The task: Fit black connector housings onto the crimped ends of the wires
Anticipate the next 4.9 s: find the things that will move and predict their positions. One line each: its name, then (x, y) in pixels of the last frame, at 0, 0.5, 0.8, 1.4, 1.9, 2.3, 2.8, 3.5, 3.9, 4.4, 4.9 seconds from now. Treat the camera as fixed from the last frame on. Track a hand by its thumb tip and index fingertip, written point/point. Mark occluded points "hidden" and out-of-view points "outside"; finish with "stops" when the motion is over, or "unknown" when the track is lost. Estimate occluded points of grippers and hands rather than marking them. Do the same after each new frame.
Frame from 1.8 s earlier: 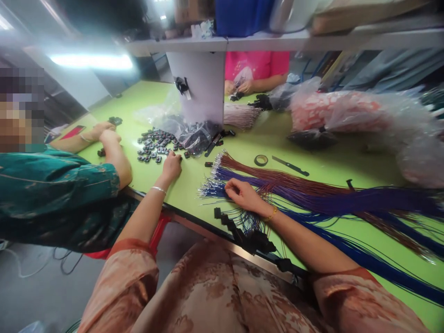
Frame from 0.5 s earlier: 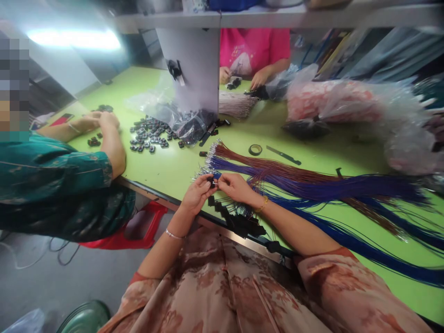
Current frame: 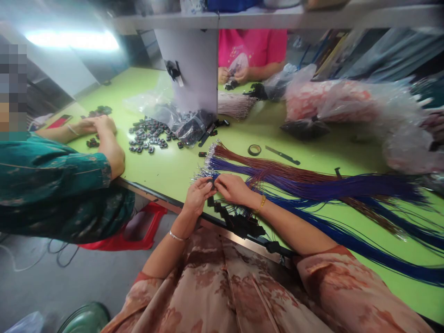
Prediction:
black connector housing: (212, 186) (212, 183) (213, 183) (213, 181) (215, 182) (215, 182) (216, 184) (220, 183) stops
purple crimped wire: hidden hidden (220, 163) (215, 167) (221, 181) (221, 182) (221, 184) hidden hidden hidden hidden
brown crimped wire: hidden hidden hidden hidden hidden hidden hidden (231, 153) (231, 153) (222, 146) (222, 172)
right hand: (217, 185)/(217, 188) (219, 172)/(219, 176) (221, 161)/(221, 163) (216, 167)/(217, 169) (223, 183)/(228, 187) (222, 182)/(229, 187) (222, 184)/(222, 187) (232, 152)/(232, 154) (230, 154)/(232, 154) (224, 146)/(222, 148) (224, 174)/(224, 176)

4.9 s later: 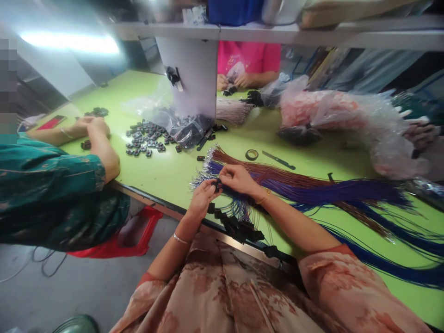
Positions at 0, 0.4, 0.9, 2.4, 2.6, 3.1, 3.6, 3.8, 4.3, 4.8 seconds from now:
black connector housing: (217, 185) (216, 186) (218, 187) (210, 209) stops
black connector housing: hidden hidden hidden (164, 150) (169, 161) (188, 178) (198, 186) (199, 187) (205, 189) (208, 186)
brown crimped wire: (221, 177) (222, 185) (222, 186) hidden hidden hidden hidden hidden hidden hidden
blue crimped wire: hidden hidden hidden hidden hidden (201, 184) (204, 188) (205, 188) (209, 191) (219, 188)
left hand: (218, 186)/(215, 182) (218, 186)/(216, 181) (221, 189)/(218, 183) (165, 157)/(168, 151) (169, 162)/(171, 159) (190, 182)/(187, 175) (198, 187)/(197, 182) (201, 189)/(199, 182) (207, 189)/(204, 185) (209, 185)/(206, 181)
right hand: (222, 178)/(222, 180) (223, 184)/(226, 190) (223, 184)/(226, 191) (221, 188)/(221, 190) (222, 187)/(221, 190) (204, 186)/(204, 188) (207, 189)/(213, 194) (208, 190)/(214, 195) (210, 193)/(211, 196) (223, 168)/(224, 169)

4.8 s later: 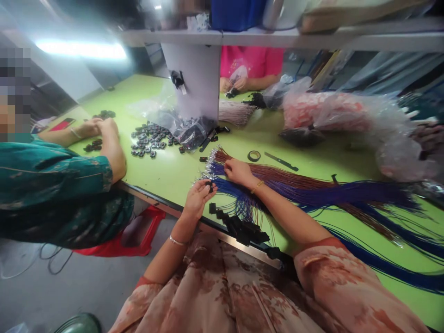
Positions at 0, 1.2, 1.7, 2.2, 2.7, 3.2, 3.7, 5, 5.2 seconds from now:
black connector housing: (210, 186) (212, 184) (212, 185) (213, 185) (215, 187) (214, 180) (214, 180) (218, 182) (219, 184)
purple crimped wire: (225, 167) (218, 184) (218, 185) (219, 185) (219, 187) hidden hidden hidden hidden
brown crimped wire: hidden hidden hidden hidden hidden (232, 159) (223, 155) (222, 179) (223, 183)
left hand: (211, 185)/(208, 182) (211, 184)/(212, 179) (211, 185)/(212, 180) (213, 184)/(212, 180) (216, 184)/(213, 182) (214, 178)/(213, 177) (215, 179)/(213, 177) (219, 181)/(217, 178) (219, 182)/(217, 179)
right hand: (226, 169)/(227, 170) (219, 186)/(220, 188) (220, 188)/(220, 189) (221, 189)/(222, 191) (221, 191)/(220, 191) (232, 159)/(233, 160) (224, 156)/(224, 158) (223, 181)/(225, 184) (223, 184)/(223, 185)

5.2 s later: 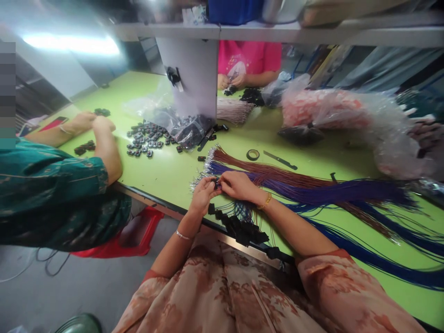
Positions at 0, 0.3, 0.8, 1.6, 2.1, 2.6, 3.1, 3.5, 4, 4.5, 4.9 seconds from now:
black connector housing: (217, 184) (222, 189) (218, 196) (211, 208) stops
black connector housing: hidden hidden hidden (186, 168) (203, 187) (206, 187) (207, 187) (208, 189) (210, 189) (213, 185) (212, 183)
blue crimped wire: hidden hidden hidden (212, 186) (214, 185) (213, 188) (213, 188) (213, 189) (213, 190) (222, 187) hidden
purple crimped wire: hidden hidden hidden hidden hidden hidden hidden hidden hidden (223, 166) (214, 162)
left hand: (218, 182)/(215, 179) (227, 194)/(227, 187) (226, 199)/(232, 194) (188, 169)/(189, 164) (206, 188)/(205, 179) (207, 186)/(208, 179) (207, 187)/(209, 179) (209, 187)/(210, 181) (211, 188)/(210, 182) (213, 183)/(213, 177) (213, 183)/(211, 177)
right hand: (222, 184)/(221, 185) (223, 179)/(225, 183) (212, 194)/(213, 195) (215, 187)/(215, 189) (216, 187)/(218, 190) (218, 190)/(218, 192) (217, 191)/(218, 192) (215, 192)/(215, 193) (215, 188)/(215, 190) (224, 166)/(224, 167) (216, 164)/(216, 166)

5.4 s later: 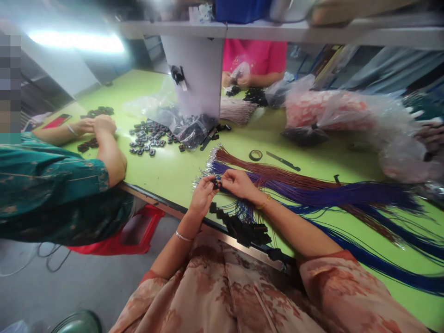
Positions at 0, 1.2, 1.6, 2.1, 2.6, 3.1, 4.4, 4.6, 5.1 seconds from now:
black connector housing: (216, 184) (218, 187) (218, 184) (217, 184) (218, 183) (217, 184) (213, 208) stops
brown crimped wire: hidden hidden (232, 157) (228, 154) (221, 174) (223, 183) hidden hidden hidden
left hand: (215, 183)/(213, 178) (219, 184)/(215, 180) (218, 183)/(215, 179) (218, 184)/(216, 179) (217, 184)/(215, 179) (216, 184)/(215, 179) (243, 222)/(250, 214) (185, 167)/(181, 159) (169, 146)/(159, 141)
right hand: (222, 182)/(224, 184) (222, 188)/(224, 192) (232, 157)/(233, 159) (228, 154)/(229, 156) (222, 174)/(223, 178) (223, 181)/(228, 187) (211, 197)/(211, 196) (212, 197)/(214, 197) (214, 196)/(216, 198)

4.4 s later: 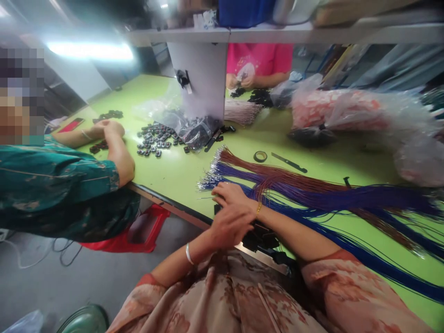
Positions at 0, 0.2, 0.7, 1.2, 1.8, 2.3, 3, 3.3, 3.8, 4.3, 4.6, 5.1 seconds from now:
black connector housing: hidden hidden hidden hidden (198, 167) (210, 181) (213, 187) (214, 192) (214, 194) (215, 190) stops
handful of black connector housings: hidden hidden (164, 144) (172, 154) (177, 156) stops
blue crimped wire: hidden hidden hidden hidden (211, 180) (216, 182) (217, 188) (217, 193) (224, 192) (226, 192) stops
left hand: (247, 224)/(254, 216) (190, 168)/(186, 160) (174, 148)/(165, 143) (192, 155)/(188, 149) (196, 170)/(200, 168) (209, 182)/(208, 175) (214, 188)/(212, 181) (215, 192)/(212, 187) (216, 192)/(213, 188) (217, 190)/(214, 185) stops
right hand: (215, 198)/(216, 197) (216, 198)/(219, 198) (218, 197)/(220, 199) (219, 197)/(219, 200) (212, 182)/(212, 183) (217, 183)/(220, 187) (219, 190)/(223, 194) (219, 198)/(221, 202) (230, 182)/(228, 184) (234, 172)/(235, 170) (236, 169)/(237, 169) (238, 167)/(238, 169)

